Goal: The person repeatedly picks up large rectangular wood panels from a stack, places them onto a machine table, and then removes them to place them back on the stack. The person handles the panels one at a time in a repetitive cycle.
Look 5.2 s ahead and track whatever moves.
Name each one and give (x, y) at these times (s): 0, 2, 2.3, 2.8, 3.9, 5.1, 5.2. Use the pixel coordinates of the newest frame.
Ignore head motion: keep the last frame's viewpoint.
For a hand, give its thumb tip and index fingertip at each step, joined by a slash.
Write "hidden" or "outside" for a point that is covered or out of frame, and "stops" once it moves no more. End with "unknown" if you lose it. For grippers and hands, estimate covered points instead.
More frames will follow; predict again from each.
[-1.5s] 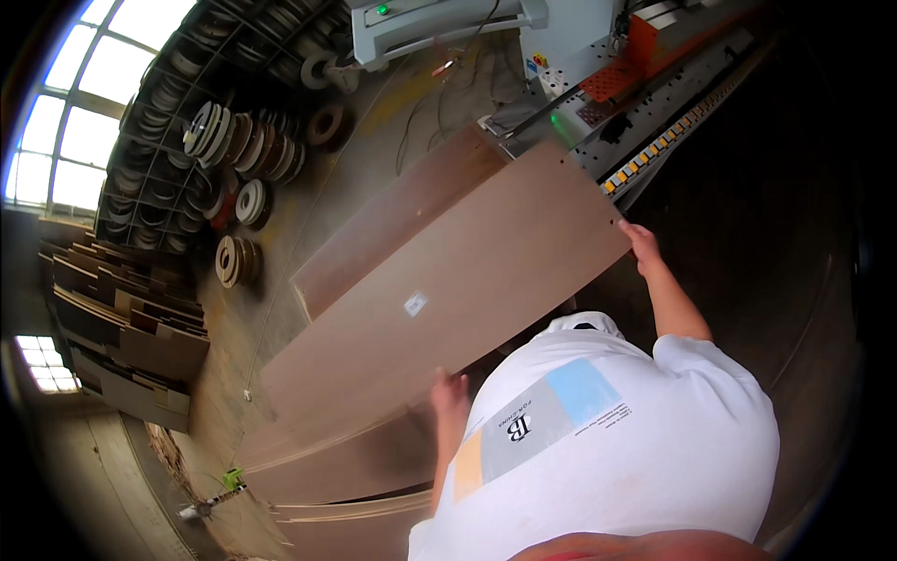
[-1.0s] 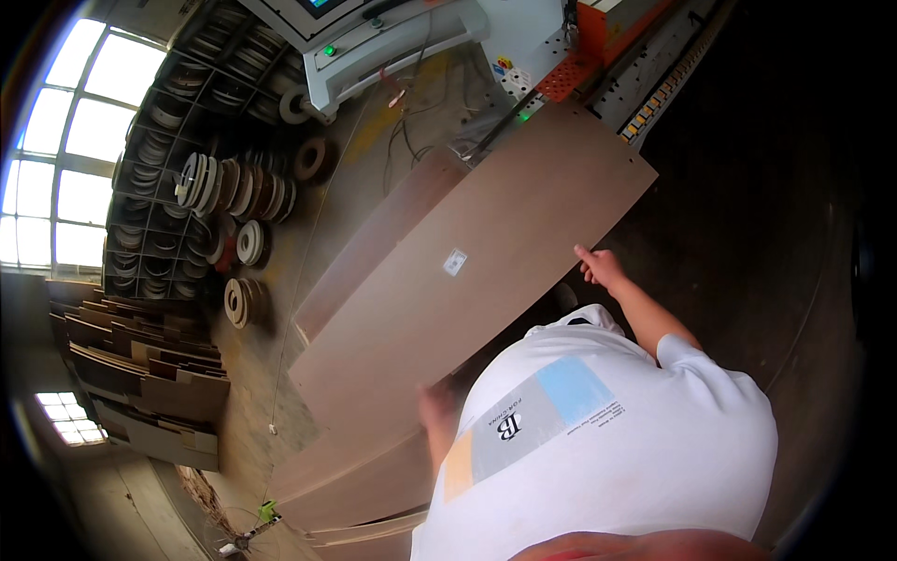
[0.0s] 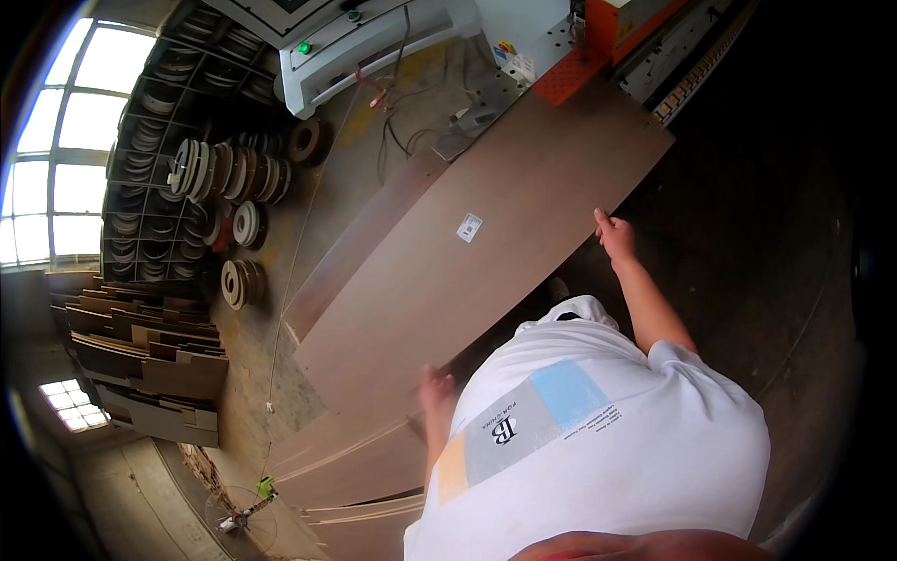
wide brown wood panel with white sticker: (479, 236) (559, 164) (585, 154) (590, 124) (590, 124) hidden hidden
long brown wood panel with drilled holes: (343, 474) (343, 474) (343, 474) (343, 474) (343, 474) (371, 475) (374, 477)
left hand: (427, 366)/(434, 368) (494, 316)/(504, 321) (501, 334)/(505, 335) (492, 386)/(491, 386) (484, 427)/(490, 423) (472, 441)/(476, 438) (482, 436)/(486, 432)
right hand: (598, 209)/(602, 234) (613, 178)/(620, 199) (592, 202)/(605, 223) (540, 290)/(558, 293) (520, 318)/(531, 314) (539, 341)/(540, 330) (534, 347)/(535, 336)

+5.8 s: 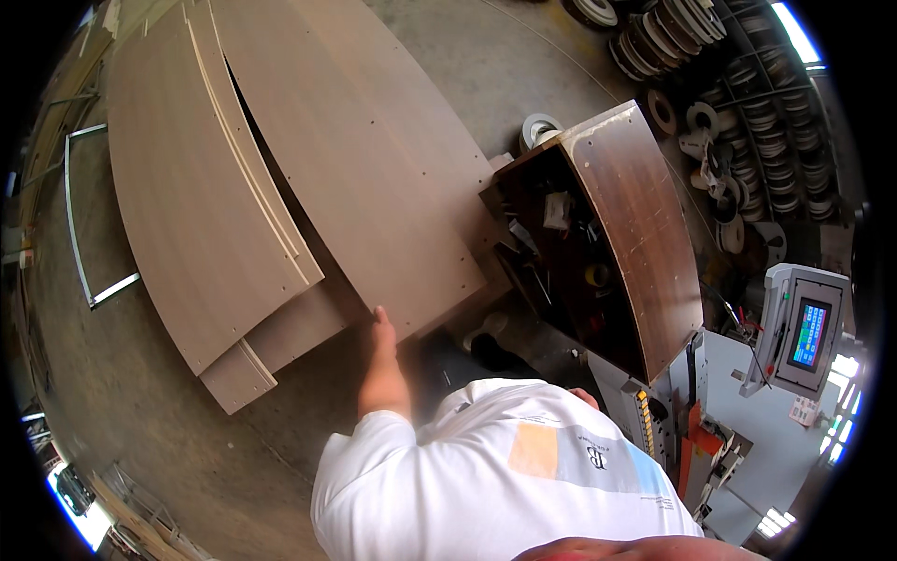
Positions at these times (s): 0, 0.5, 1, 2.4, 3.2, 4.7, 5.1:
long brown wood panel with drilled holes: (322, 147) (355, 142) (392, 139) (601, 143) (632, 251) (649, 319) (656, 345)
left hand: (380, 305)/(385, 316) (400, 291)/(401, 298) (404, 286)/(403, 295) (571, 238)/(581, 251) (469, 149)/(474, 161) (548, 220)/(546, 230) (566, 254)/(564, 265)
right hand: (564, 397)/(564, 396) (578, 387)/(577, 388) (601, 395)/(599, 396) (657, 277)/(642, 275) (658, 385)/(648, 383) (628, 405)/(612, 408) (633, 417)/(618, 421)

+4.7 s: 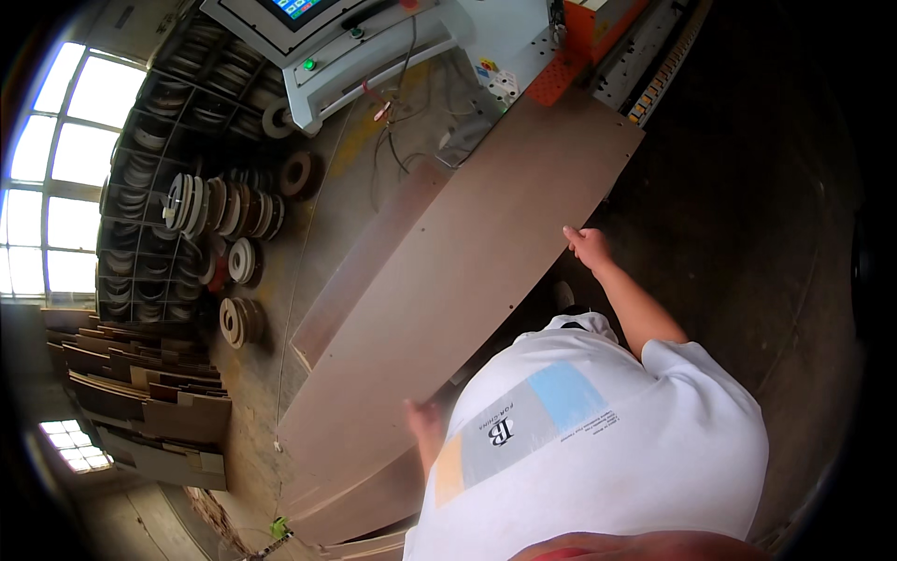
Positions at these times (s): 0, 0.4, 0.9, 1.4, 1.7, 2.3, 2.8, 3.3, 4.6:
long brown wood panel with drilled holes: (448, 273) (474, 246) (497, 224) (492, 238) (479, 253) (475, 259) (506, 219) (551, 174) (591, 99)
left hand: (405, 401)/(415, 393) (423, 384)/(433, 379) (456, 350)/(470, 348) (518, 322)/(519, 324) (503, 302)/(479, 289) (393, 394)/(380, 400) (513, 424)/(513, 424) (461, 413)/(464, 411) (506, 395)/(507, 393)
right hand: (566, 228)/(575, 250) (584, 204)/(593, 225) (614, 162)/(622, 183) (630, 140)/(638, 159) (604, 174)/(618, 193) (550, 254)/(568, 271) (495, 329)/(511, 340) (492, 317)/(504, 334) (566, 241)/(573, 259)

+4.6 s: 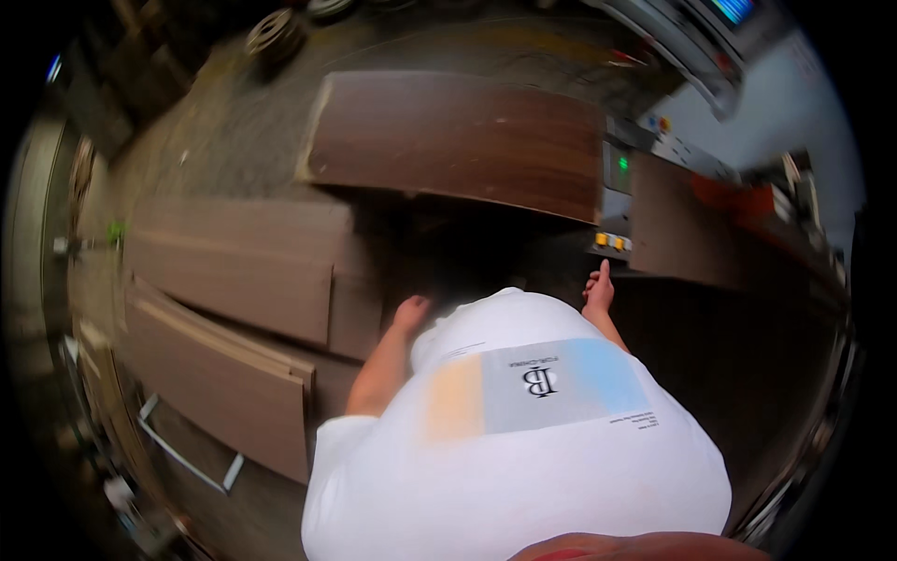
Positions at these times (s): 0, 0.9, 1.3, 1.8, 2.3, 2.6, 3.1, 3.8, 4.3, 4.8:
long brown wood panel with drilled holes: (224, 280) (236, 291) (237, 293) (234, 297) (214, 286) (209, 269) (288, 165) (384, 177) (494, 181) (557, 197)
left hand: (431, 302)/(430, 301) (333, 332)/(332, 349) (330, 330)/(328, 348) (317, 350)/(331, 349) (328, 337)/(340, 333) (330, 309)/(339, 301) (308, 220)/(325, 215) (287, 228)/(297, 227) (385, 226)/(396, 229) (448, 226)/(458, 232)
right hand: (606, 263)/(593, 278) (535, 299)/(551, 308) (535, 308)/(548, 314) (530, 289)/(542, 293) (456, 270)/(465, 272) (352, 270)/(360, 275) (463, 129)/(466, 140) (574, 207)/(576, 219) (652, 272)/(648, 282) (630, 270)/(617, 287)

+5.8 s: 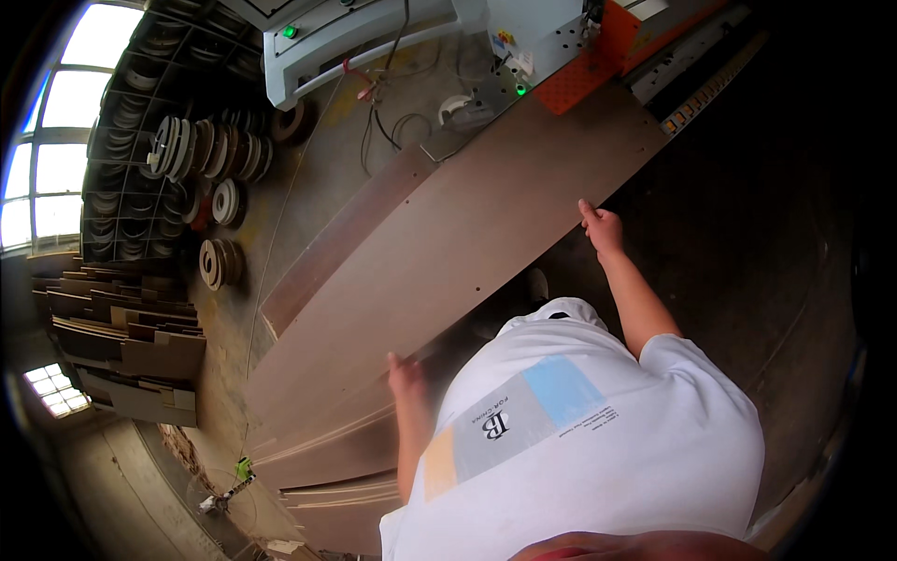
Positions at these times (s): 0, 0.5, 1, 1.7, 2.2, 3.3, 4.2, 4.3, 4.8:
long brown wood panel with drilled holes: (448, 245) (473, 221) (485, 210) (463, 226) (488, 204) (585, 182) (633, 116) (640, 114) (649, 85)
left hand: (389, 355)/(399, 350) (426, 328)/(436, 327) (482, 315)/(487, 316) (452, 395)/(451, 396) (460, 380)/(462, 378) (441, 403)/(442, 400) (461, 368)/(461, 364) (466, 362)/(466, 358) (480, 363)/(477, 360)
right hand: (580, 203)/(587, 226) (619, 168)/(623, 191) (640, 144)/(642, 168) (498, 276)/(514, 290) (533, 238)/(542, 258) (444, 325)/(457, 336) (520, 254)/(522, 278) (535, 239)/(536, 263) (588, 193)/(583, 215)

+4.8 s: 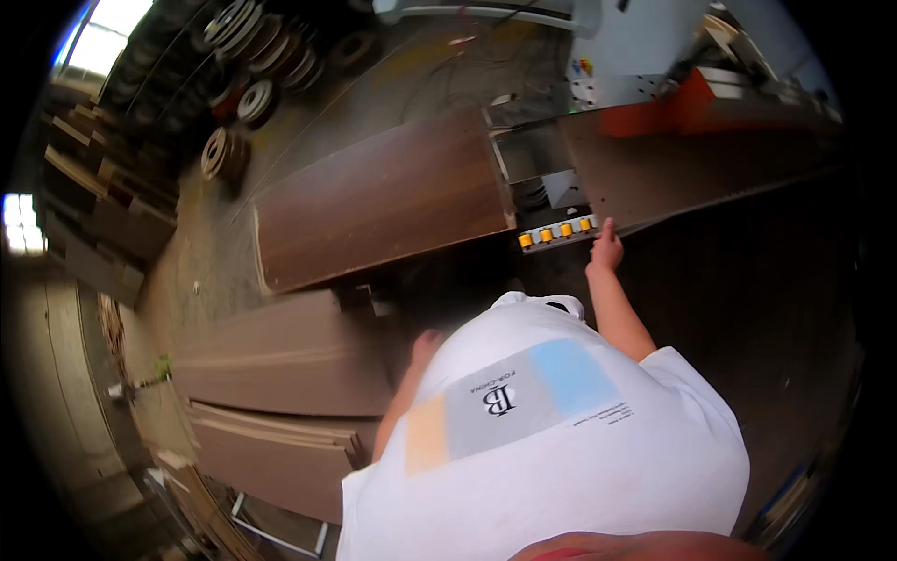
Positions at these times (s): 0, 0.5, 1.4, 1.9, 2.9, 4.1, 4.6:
long brown wood panel with drilled holes: (701, 157) (725, 170) hidden hidden hidden hidden hidden
long brown wood panel with drilled holes: (266, 383) (266, 383) (289, 394) (277, 395) (229, 368) (329, 235) (350, 249)
left hand: (443, 335)/(441, 332) (423, 353)/(425, 353) (399, 400)/(411, 397) (394, 407)/(405, 399) (338, 367)/(342, 359) (285, 317)/(295, 311) (278, 318)/(288, 314)
right hand: (611, 219)/(598, 237) (575, 268)/(581, 286) (458, 299)/(469, 307) (461, 312)/(476, 315) (312, 334)/(318, 331) (496, 124)/(528, 123) (530, 204)/(550, 197)

